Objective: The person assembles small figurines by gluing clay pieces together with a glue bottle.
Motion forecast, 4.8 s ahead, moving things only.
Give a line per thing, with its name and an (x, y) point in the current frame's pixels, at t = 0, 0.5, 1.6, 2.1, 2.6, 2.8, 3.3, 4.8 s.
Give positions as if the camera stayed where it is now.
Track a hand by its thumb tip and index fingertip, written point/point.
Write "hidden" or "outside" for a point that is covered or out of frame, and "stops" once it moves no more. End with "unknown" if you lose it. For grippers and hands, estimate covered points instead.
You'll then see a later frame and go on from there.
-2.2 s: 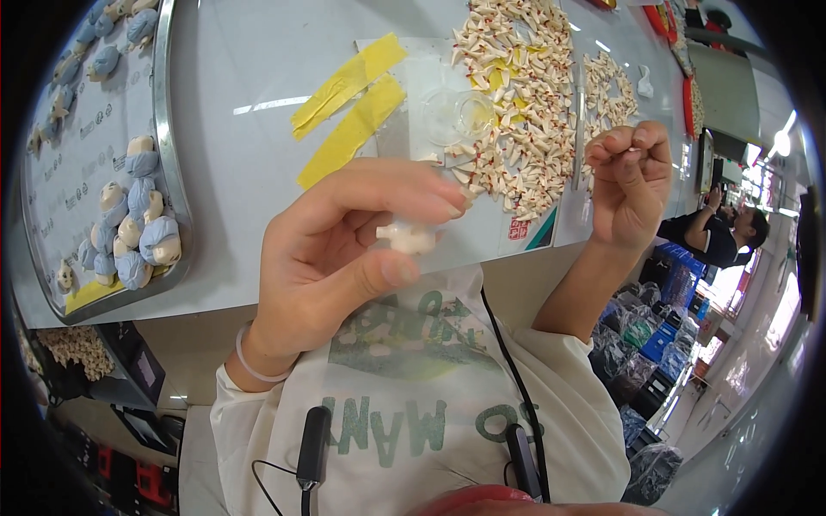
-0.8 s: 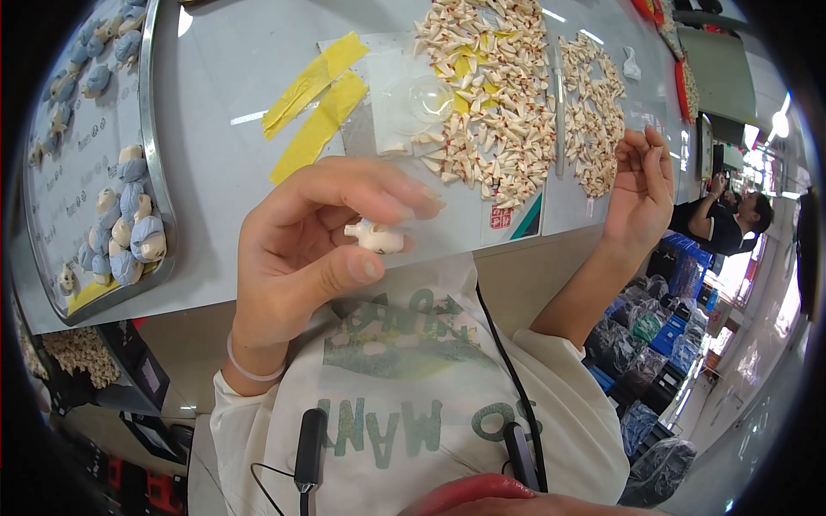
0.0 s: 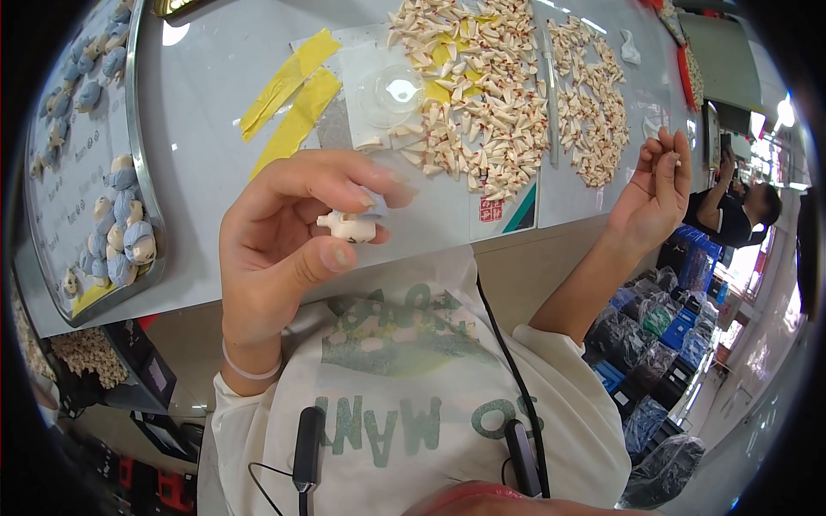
blue-haired figurine head: (354, 221) (351, 221) (322, 219) (319, 222) (313, 215) (319, 210) (354, 228) (317, 184)
small cream pointed ear piece: hidden (588, 141) (577, 125) (463, 72) (418, 81) (450, 137) (371, 231) (294, 189)
left hand: (355, 255)/(342, 196) (351, 262)/(346, 204) (299, 263)/(330, 169) (324, 281)/(327, 173) (317, 308)/(328, 184) (328, 287)/(325, 167) (372, 281)/(337, 197) (339, 226)/(301, 137)
right hand: (673, 153)/(675, 132) (620, 141)/(618, 124) (574, 138)/(586, 117) (477, 76)/(484, 47) (449, 75)/(435, 61) (430, 127)/(447, 100) (373, 216)/(403, 210) (558, 107)/(563, 83)

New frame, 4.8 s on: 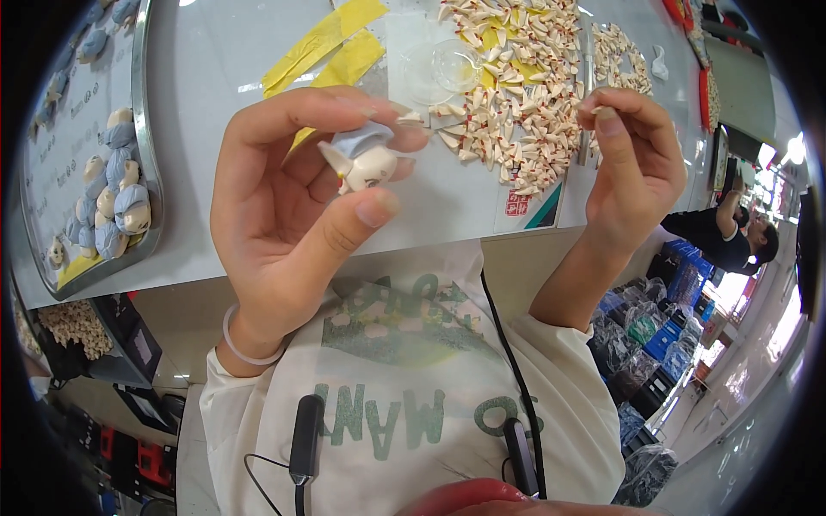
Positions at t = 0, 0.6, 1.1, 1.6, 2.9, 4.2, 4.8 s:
blue-haired figurine head: (364, 156) (368, 169) (379, 183) (405, 196) (398, 226) hidden hidden
small cream pointed ear piece: (334, 159) (341, 162) (352, 178) (375, 188) hidden hidden hidden
small cream pointed ear piece: hidden hidden (564, 80) (471, 67) (432, 207) hidden hidden
left hand: (392, 209)/(345, 99) (388, 227)/(370, 113) (401, 239)/(380, 142) (417, 251)/(411, 175) (412, 288)/(388, 192) unknown
right hand: (604, 114)/(613, 91) (605, 121)/(580, 102) (574, 95)/(591, 73) (500, 67)/(484, 44) (418, 214)/(452, 208) (484, 195)/(476, 179) (504, 213)/(501, 201)

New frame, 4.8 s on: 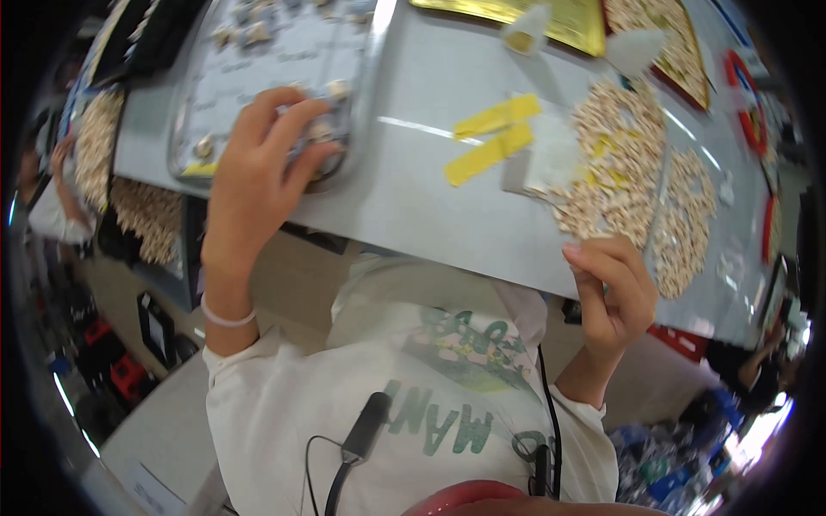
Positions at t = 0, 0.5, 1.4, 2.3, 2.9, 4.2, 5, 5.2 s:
blue-haired figurine head: (313, 154) (306, 150) (539, 237) (541, 246) (538, 250) stops
small cream pointed ear piece: hidden hidden (694, 249) (697, 249) (686, 257) (663, 239) (605, 169) (582, 171)
left hand: (319, 151)/(321, 111) (297, 149)/(300, 112) (543, 261)/(557, 225) (543, 269)/(562, 238) (541, 273)/(557, 242) (543, 290)/(553, 236) (533, 289)/(554, 254) (538, 289)/(561, 248)
right hand: (577, 268)/(578, 253) (689, 240)/(691, 222) (705, 246)/(707, 237) (698, 248)/(703, 234) (688, 262)/(692, 242) (668, 249)/(670, 232) (609, 170)/(622, 157) (592, 170)/(601, 159)

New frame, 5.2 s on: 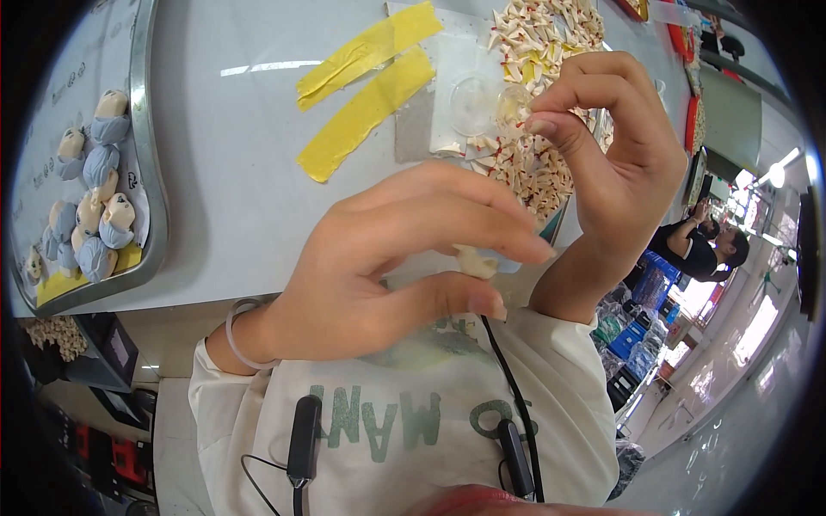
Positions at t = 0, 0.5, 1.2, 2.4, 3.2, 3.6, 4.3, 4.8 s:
blue-haired figurine head: (480, 261) (498, 252) (482, 248) (481, 232) (480, 244) stops
small cream pointed ear piece: (524, 119) (515, 98) (504, 258) (499, 238) (465, 234) (444, 232) hidden hidden
small cream pointed ear piece: hidden hidden hidden (591, 149) (529, 121) (560, 145) (515, 247) (511, 236)
left hand: (493, 316)/(517, 256) (494, 308)/(513, 225) (485, 299)/(495, 216) (501, 294)/(487, 183) (485, 269)/(504, 214) (490, 317)/(492, 209) (482, 329)/(464, 188) (480, 316)/(475, 197)
right hand: (539, 115)/(557, 103) (534, 105)/(548, 89) (485, 267)/(536, 245) (592, 150)/(602, 139) (549, 118)/(552, 102) (558, 153)/(588, 130) (502, 271)/(543, 225) (487, 263)/(527, 227)

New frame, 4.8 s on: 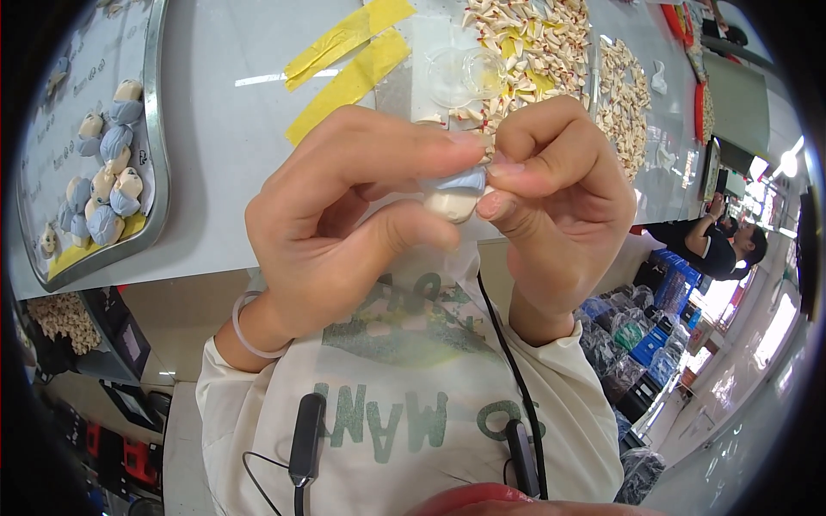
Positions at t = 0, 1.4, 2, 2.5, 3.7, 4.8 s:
blue-haired figurine head: (454, 192) (442, 151) (433, 160) (83, 205) (152, 286) (512, 257)
small cream pointed ear piece: (488, 190) (472, 170) (470, 169) hidden hidden hidden
crumpled white tissue: (669, 160) (669, 160) (669, 160) (669, 160) hidden (659, 284)
left hand: (458, 275)/(443, 148) (444, 191)/(432, 89) (432, 211)/(446, 112) (79, 262)/(79, 137) (146, 359)/(116, 244) (502, 328)/(500, 189)
right hand: (464, 219)/(504, 181) (462, 181)/(482, 136) (449, 179)/(501, 114) (469, 184)/(483, 167) (626, 146)/(639, 128) (626, 243)/(652, 226)

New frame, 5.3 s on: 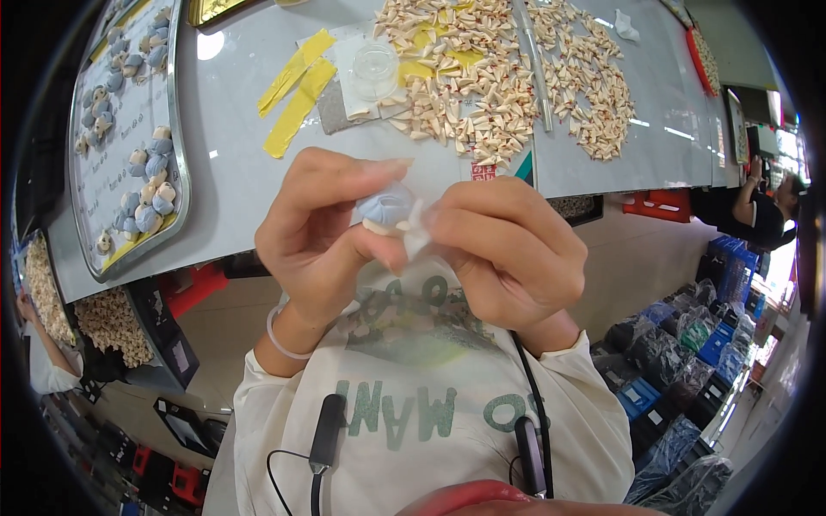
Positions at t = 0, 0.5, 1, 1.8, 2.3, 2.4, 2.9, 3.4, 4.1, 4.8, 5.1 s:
blue-haired figurine head: (386, 210) (389, 222) (358, 215) (362, 236) (353, 216) (342, 216) (135, 230) (83, 124) (87, 158) stops
crumpled white tissue: (416, 230) (410, 252) (394, 250) (393, 250) (419, 213) (415, 206) (385, 212) (373, 193) (372, 191) (645, 109) (650, 118)
left hand: (410, 262)/(380, 176) (410, 265)/(383, 195) (379, 268)/(350, 182) (370, 293)/(347, 213) (363, 257)/(356, 196) (340, 244)/(342, 185) (119, 265)/(130, 184) (91, 118)/(87, 103) (103, 104)/(102, 92) (119, 108)/(116, 106) (142, 167)/(137, 156)
right hand: (442, 240)/(441, 220) (436, 249)/(438, 238) (433, 254)/(420, 244) (437, 246)/(433, 229) (466, 214)/(456, 197) (463, 211)/(455, 191) (435, 212)/(425, 204) (427, 194)/(411, 185) (430, 197)/(414, 182) (659, 139)/(668, 129) (667, 128)/(675, 112)

